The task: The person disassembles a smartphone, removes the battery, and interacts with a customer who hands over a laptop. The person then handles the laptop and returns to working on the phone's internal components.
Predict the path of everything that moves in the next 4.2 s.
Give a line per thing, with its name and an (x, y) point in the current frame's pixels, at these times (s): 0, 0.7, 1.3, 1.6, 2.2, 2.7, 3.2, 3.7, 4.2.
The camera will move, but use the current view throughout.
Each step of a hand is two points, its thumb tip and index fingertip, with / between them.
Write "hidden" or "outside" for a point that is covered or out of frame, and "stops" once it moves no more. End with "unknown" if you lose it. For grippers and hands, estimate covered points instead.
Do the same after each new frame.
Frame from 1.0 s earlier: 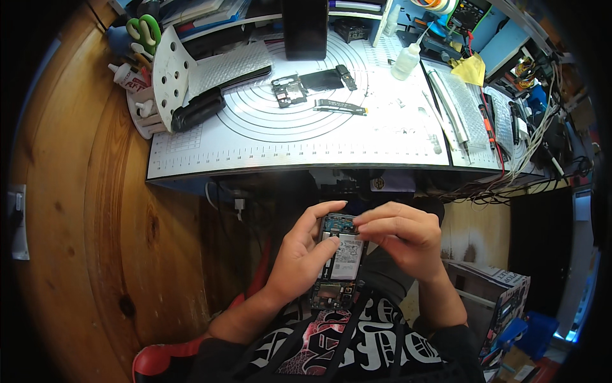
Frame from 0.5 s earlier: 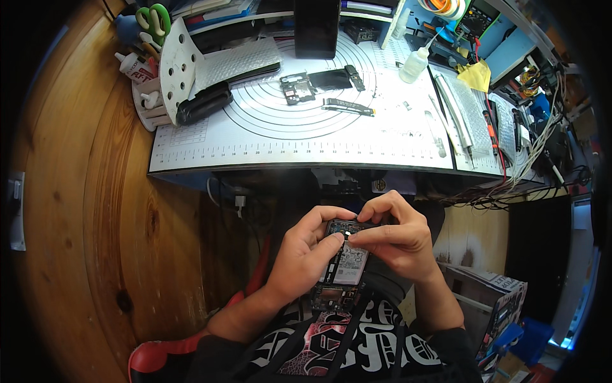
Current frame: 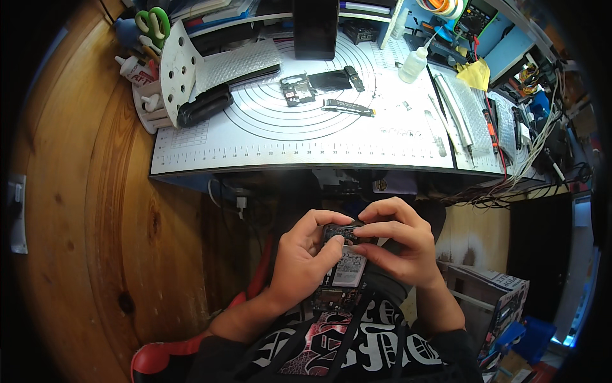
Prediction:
opened smartphone with exposed battery: (342, 267) (343, 270) (344, 274) (345, 275) (344, 271) (347, 267) (350, 266) (348, 262) (341, 245)
left hand: (340, 239)/(346, 219) (338, 245)/(342, 223) (340, 253)/(343, 228) (340, 253)/(344, 231) (342, 245)/(344, 220) (344, 238)/(342, 207) (346, 239)/(351, 224) (346, 236)/(348, 234) (337, 221)/(341, 218)
right hand: (359, 249)/(358, 234) (361, 250)/(361, 241) (365, 258)/(363, 248) (366, 258)/(363, 250) (365, 252)/(364, 243) (365, 239)/(365, 226) (411, 108)/(415, 108) (412, 105)/(416, 102) (412, 126)/(413, 121)

